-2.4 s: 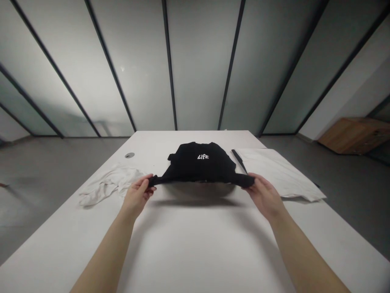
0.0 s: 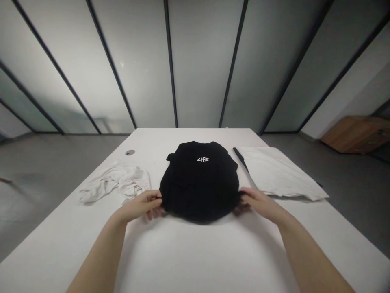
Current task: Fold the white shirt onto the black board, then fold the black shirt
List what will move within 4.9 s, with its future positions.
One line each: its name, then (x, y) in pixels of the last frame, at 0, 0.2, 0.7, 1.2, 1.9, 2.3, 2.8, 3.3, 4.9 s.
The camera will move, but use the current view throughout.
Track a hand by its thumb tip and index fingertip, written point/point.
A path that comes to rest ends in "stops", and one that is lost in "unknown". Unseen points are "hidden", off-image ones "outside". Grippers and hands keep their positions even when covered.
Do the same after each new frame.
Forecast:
black T-shirt with white lettering: (200, 181) (201, 170) (199, 169) (199, 172) (199, 203) (199, 211) (200, 221) (203, 231) (204, 238)
left hand: (164, 202)/(159, 204) (146, 178)/(145, 180) (144, 177)/(145, 179) (140, 180)/(142, 182) (168, 194)/(168, 196) (168, 205)/(168, 206) (176, 200)/(175, 193) (160, 185)/(159, 186) (160, 184)/(163, 189)

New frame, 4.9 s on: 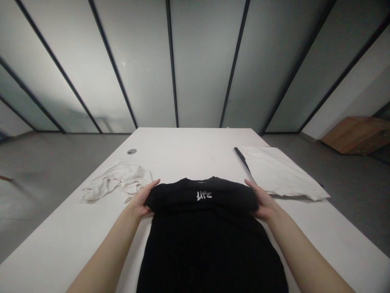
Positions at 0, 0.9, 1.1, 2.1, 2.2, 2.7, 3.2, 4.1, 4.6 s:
black T-shirt with white lettering: (206, 236) (206, 234) (206, 235) (201, 217) (201, 217) (201, 218) (198, 214) stops
left hand: (163, 182)/(165, 187) (161, 188)/(164, 188) (159, 190)/(161, 194) (189, 177)/(182, 169) (185, 177)/(178, 170) (167, 169)/(159, 165) (191, 169)/(186, 162) (163, 161)/(159, 158) (150, 160)/(149, 162)
right hand: (240, 183)/(238, 190) (241, 182)/(238, 182) (239, 191)/(236, 196) (203, 178)/(206, 169) (206, 177)/(210, 168) (226, 169)/(233, 163) (197, 171)/(198, 163) (224, 162)/(223, 157) (237, 162)/(238, 162)

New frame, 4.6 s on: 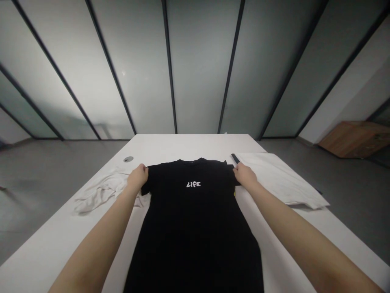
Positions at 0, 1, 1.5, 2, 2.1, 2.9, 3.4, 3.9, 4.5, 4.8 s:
black T-shirt with white lettering: (194, 223) (194, 224) (194, 225) (194, 224) (195, 224) (192, 214) (195, 206) (195, 212) (197, 216) (196, 218)
left hand: (146, 169)/(145, 170) (146, 186)/(143, 182) (154, 189)/(152, 177) (146, 187)/(150, 180) (164, 191)/(166, 188) (180, 181)/(176, 172) (176, 177)/(174, 171) (176, 182)/(174, 176) (183, 188)/(179, 180) (183, 191)/(180, 182)
right hand: (234, 169)/(236, 169) (243, 180)/(243, 177) (219, 194)/(218, 184) (222, 192)/(225, 182) (225, 191)/(230, 183) (205, 179)/(213, 171) (209, 178)/(208, 178) (243, 243)/(233, 207) (222, 193)/(219, 191) (202, 181)/(203, 174)

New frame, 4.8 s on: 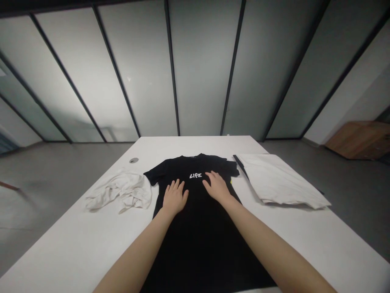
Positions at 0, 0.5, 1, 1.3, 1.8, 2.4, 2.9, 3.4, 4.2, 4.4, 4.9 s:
black T-shirt with white lettering: (199, 216) (203, 227) (203, 227) (204, 228) (204, 231) (204, 232) (202, 232) (202, 232) (202, 230) (201, 230) (201, 227)
left hand: (186, 190)/(183, 182) (190, 211)/(186, 195) (191, 183)/(185, 175) (179, 187)/(175, 179) (151, 182)/(142, 185) (153, 182)/(147, 181) (150, 177)/(149, 176) (166, 174)/(167, 173) (165, 186)/(167, 179) (166, 185)/(167, 180) (167, 189)/(167, 183)
right hand: (204, 180)/(205, 174) (216, 210)/(220, 195) (205, 183)/(209, 176) (216, 188)/(220, 180) (215, 190)/(220, 181) (216, 190)/(220, 182) (224, 178)/(222, 177) (223, 178)/(222, 179) (191, 186)/(187, 183) (178, 175)/(180, 167) (173, 174)/(166, 169)

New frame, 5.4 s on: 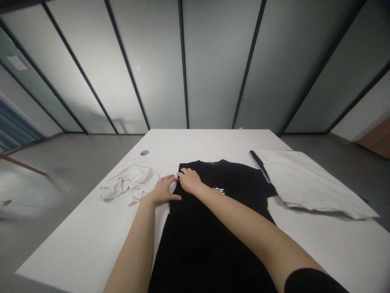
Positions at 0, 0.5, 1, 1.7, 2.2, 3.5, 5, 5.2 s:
black T-shirt with white lettering: (215, 226) (216, 226) (216, 225) (217, 226) (215, 226) (208, 220) stops
left hand: (179, 198)/(179, 181) (172, 190)/(178, 183) (172, 185)/(175, 184) (169, 189)/(177, 183) (192, 189)/(192, 179) (189, 175)/(185, 166) (200, 180)/(196, 172) (199, 180)/(196, 172)
right hand: (180, 178)/(178, 176) (182, 172)/(181, 165) (178, 187)/(182, 174) (178, 188)/(182, 173) (204, 173)/(198, 170) (215, 173)/(218, 168) (241, 160)/(239, 162) (225, 173)/(226, 168)

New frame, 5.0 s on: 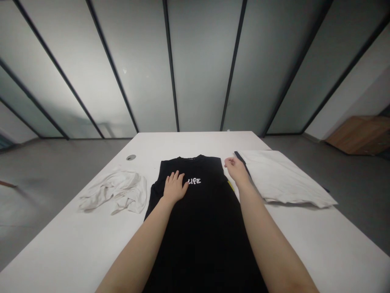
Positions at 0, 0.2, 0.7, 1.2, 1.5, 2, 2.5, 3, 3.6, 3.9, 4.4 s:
left hand: (187, 182)/(183, 174) (186, 183)/(183, 174) (187, 182)/(183, 174) (187, 182)/(183, 174) (187, 182)/(183, 174) (187, 182)/(183, 174) (187, 182)/(183, 174) (187, 182)/(183, 174) (187, 182)/(184, 173) (219, 196)/(216, 182) (223, 205)/(222, 192)
right hand: (224, 160)/(223, 162) (211, 174)/(211, 169) (210, 174)/(212, 172) (208, 175)/(210, 169) (211, 171)/(209, 172) (208, 169)/(207, 165) (206, 166)/(207, 164) (207, 164)/(212, 157) (227, 186)/(225, 178) (228, 188)/(226, 177) (235, 182)/(229, 179)

